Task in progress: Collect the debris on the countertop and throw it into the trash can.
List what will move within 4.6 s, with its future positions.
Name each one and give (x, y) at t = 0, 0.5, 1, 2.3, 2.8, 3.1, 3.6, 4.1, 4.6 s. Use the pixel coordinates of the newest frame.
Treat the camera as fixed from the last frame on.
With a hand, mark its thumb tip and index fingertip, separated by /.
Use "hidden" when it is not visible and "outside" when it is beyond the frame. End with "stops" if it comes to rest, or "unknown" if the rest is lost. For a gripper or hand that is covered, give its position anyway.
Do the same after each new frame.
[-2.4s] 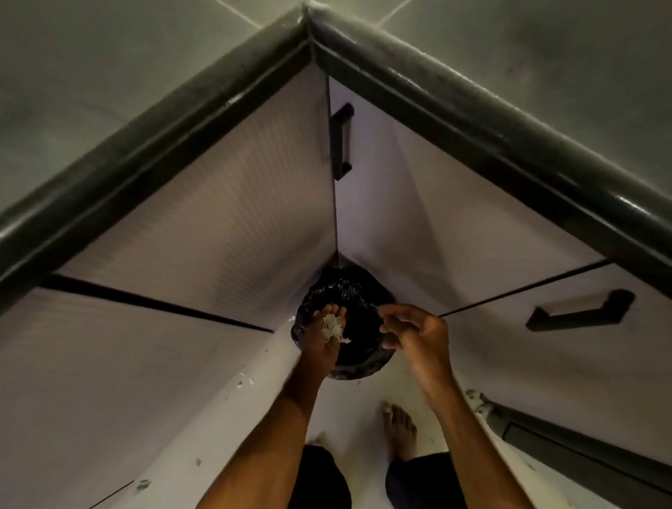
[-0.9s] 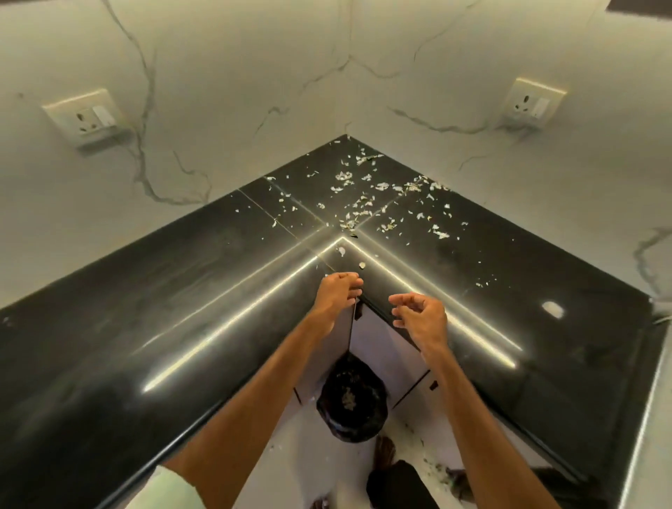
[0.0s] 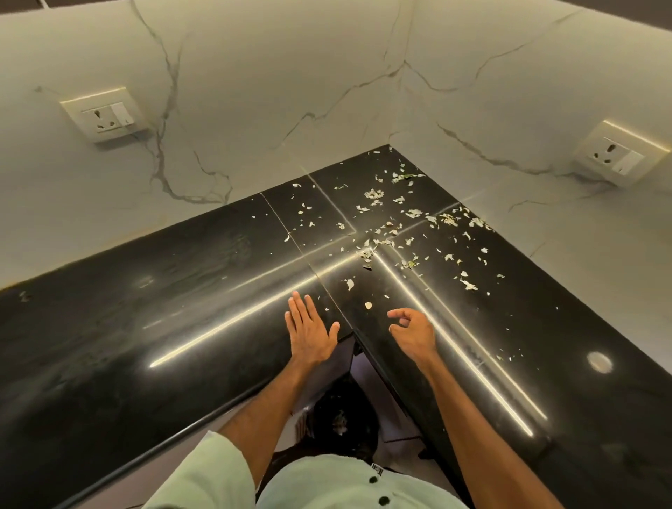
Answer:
bunch of white and green peel scraps: (391, 257) (391, 257) (391, 257) (391, 257) (391, 257) (419, 256) (436, 257) stops
left hand: (337, 322)/(304, 298) (367, 303)/(345, 274) (413, 305)/(403, 277) (408, 270)/(391, 248) (372, 255)/(365, 241) (373, 270)/(365, 254) (411, 260)/(405, 242) (400, 248)/(401, 237) (400, 251)/(400, 239)
right hand: (394, 331)/(387, 318) (400, 309)/(396, 298) (451, 310)/(445, 301) (434, 306)/(453, 299) (355, 304)/(364, 281) (397, 279)/(414, 261) (418, 288)/(462, 278) (401, 296)/(409, 273) (429, 285)/(437, 264)

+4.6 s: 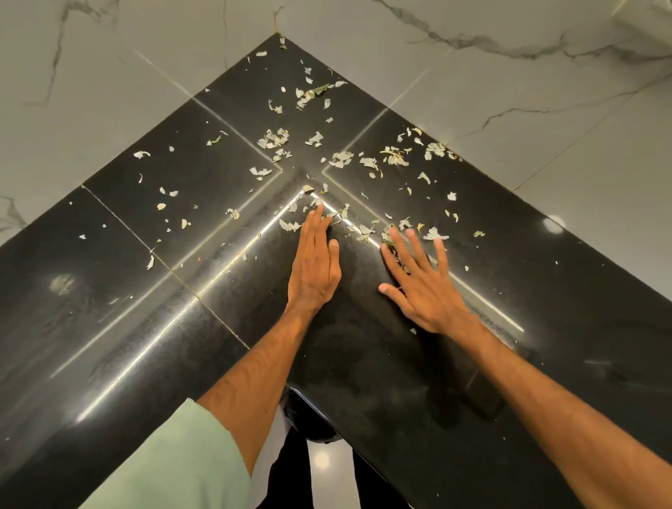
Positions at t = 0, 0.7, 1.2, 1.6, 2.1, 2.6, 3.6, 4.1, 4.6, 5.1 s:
bunch of white and green peel scraps: (388, 234) (400, 235) (402, 237) (380, 218) (386, 218) (395, 217) (375, 227) (361, 234) (373, 239) (387, 242)
left hand: (331, 240)/(328, 217) (335, 240)/(328, 215) (336, 240)/(328, 216) (335, 240)/(327, 216) (335, 240)/(325, 216) (334, 239)/(323, 216) (332, 238)/(302, 216) (344, 241)/(333, 215) (291, 233)/(274, 214) (330, 240)/(312, 220)
right hand: (384, 284)/(389, 245) (405, 259)/(424, 225) (383, 287)/(440, 258) (390, 190)/(426, 171) (403, 197)/(415, 173) (424, 176)/(439, 154) (377, 202)/(382, 177) (361, 210)/(350, 198) (283, 255)/(269, 222) (343, 240)/(363, 210)

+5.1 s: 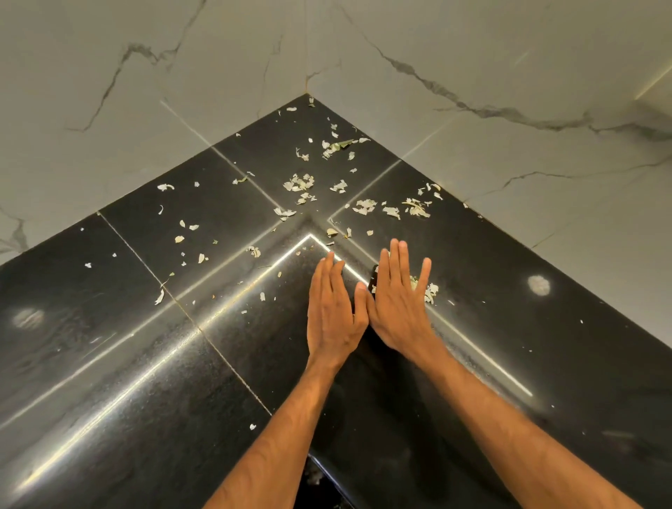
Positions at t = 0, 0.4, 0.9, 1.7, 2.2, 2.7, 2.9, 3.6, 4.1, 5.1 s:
bunch of white and green peel scraps: (420, 290) (424, 293) (405, 287) (401, 287) (400, 283) (394, 286) (403, 288) (397, 289) (399, 293) (391, 300)
left hand: (357, 284)/(338, 263) (353, 283)/(338, 265) (353, 284)/(349, 267) (349, 282)/(347, 267) (351, 282)/(349, 269) (351, 282)/(348, 267) (351, 280)/(348, 267) (352, 282)/(348, 269) (353, 283)/(349, 270) (379, 272)/(400, 283)
right hand: (369, 285)/(389, 256) (357, 266)/(380, 242) (409, 303)/(445, 272) (393, 286)/(391, 280) (382, 299)/(429, 271) (379, 290)/(379, 274) (404, 281)/(411, 260) (413, 325)/(389, 286) (412, 331)/(401, 306) (393, 309)/(383, 291)

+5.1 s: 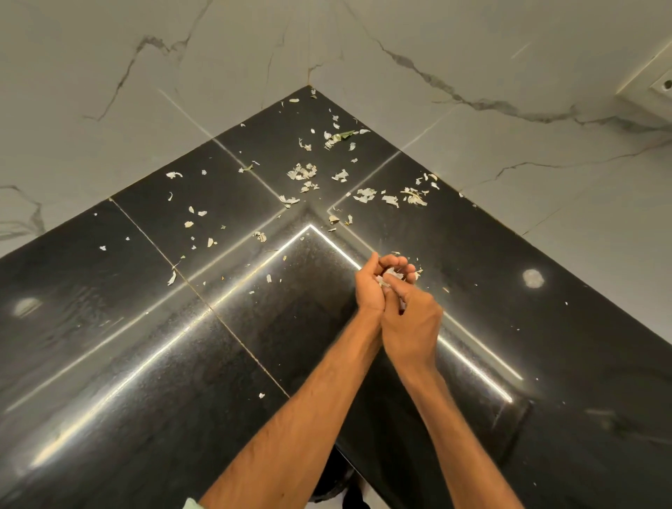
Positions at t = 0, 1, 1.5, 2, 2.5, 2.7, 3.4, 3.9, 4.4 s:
bunch of white and green peel scraps: (391, 278) (372, 278) (350, 270) (341, 268) (338, 273) (336, 278) (333, 285) (331, 291) (327, 293)
left hand: (379, 255)/(399, 264) (366, 259)/(378, 255) (350, 252)/(359, 249) (341, 248)/(349, 246) (337, 253)/(346, 250) (334, 256)/(343, 255) (334, 264)/(342, 264) (332, 269)/(339, 270) (328, 273)/(335, 272)
right hand: (392, 287)/(383, 271) (412, 270)/(410, 262) (391, 306)/(438, 293) (391, 272)/(438, 258) (383, 261)/(396, 245) (374, 273)/(375, 264) (361, 305)/(392, 270) (374, 286)/(392, 260) (389, 307)/(371, 278)

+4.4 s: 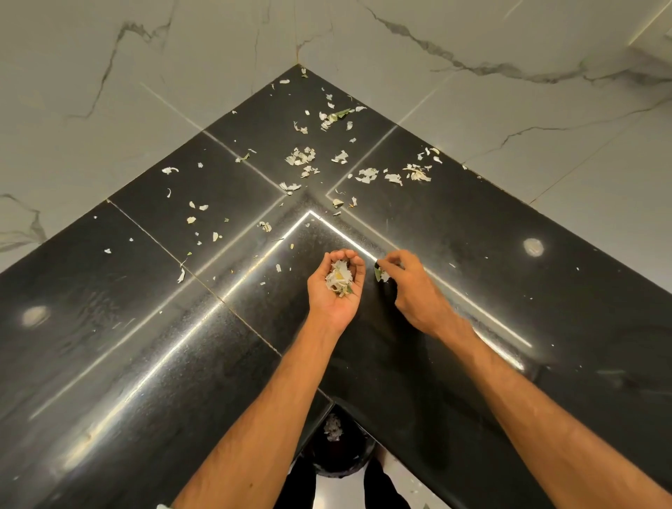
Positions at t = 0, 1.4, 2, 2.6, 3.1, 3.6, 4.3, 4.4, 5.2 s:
bunch of white and green peel scraps: (339, 278) (339, 280) (349, 290) (344, 284) (331, 272) (329, 217) (324, 222) (326, 221) (319, 224)
bunch of white peel flakes: (417, 172) (417, 172) (417, 172) (417, 172) (417, 172) (417, 172) (405, 180) (402, 181) (403, 176)
left hand: (338, 258)/(345, 256) (337, 259)/(345, 257) (343, 267)/(363, 257) (334, 264)/(356, 252) (325, 251)/(341, 239) (324, 198)/(337, 185) (316, 202)/(326, 189) (320, 202)/(329, 189) (312, 206)/(322, 192)
right hand: (401, 287)/(380, 259) (386, 288)/(380, 287) (364, 278)/(363, 261) (363, 261)/(359, 252) (373, 241)/(369, 231) (424, 182)/(440, 165) (414, 161)/(422, 153) (407, 165)/(421, 151) (399, 180)/(419, 151)

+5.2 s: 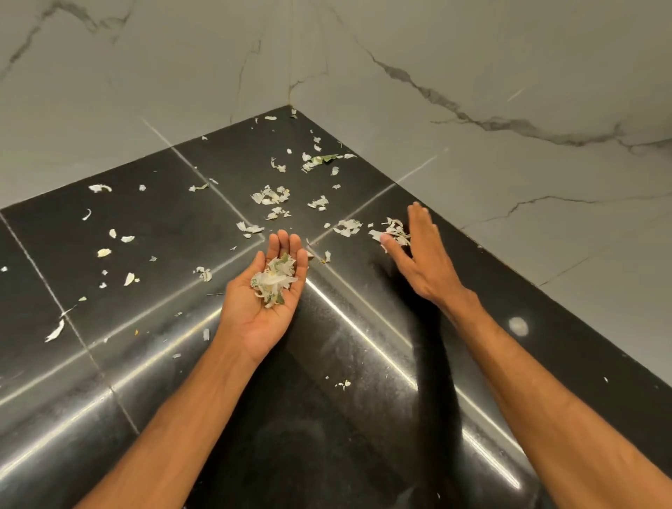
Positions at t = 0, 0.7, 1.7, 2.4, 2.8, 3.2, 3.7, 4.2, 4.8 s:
bunch of white and green peel scraps: (273, 280) (212, 288) (116, 296) outside outside (48, 310) (90, 307) (114, 300) (131, 297)
bunch of white peel flakes: (391, 233) (308, 257) (243, 228) (234, 237) (234, 237) (224, 235) (200, 248) (232, 253) (225, 259)
left hand: (268, 255)/(282, 238) (207, 262)/(216, 243) (107, 271)/(116, 249) outside outside (44, 280)/(45, 258) (85, 278)/(90, 256) (112, 270)/(118, 250) (129, 270)/(137, 251)
right hand: (385, 237)/(411, 207) (297, 267)/(343, 231) (218, 239)/(277, 216) (51, 347)/(76, 285) (123, 399)/(127, 331) (226, 250)/(230, 209) (192, 255)/(214, 225) (228, 248)/(230, 250) (220, 258)/(245, 245)

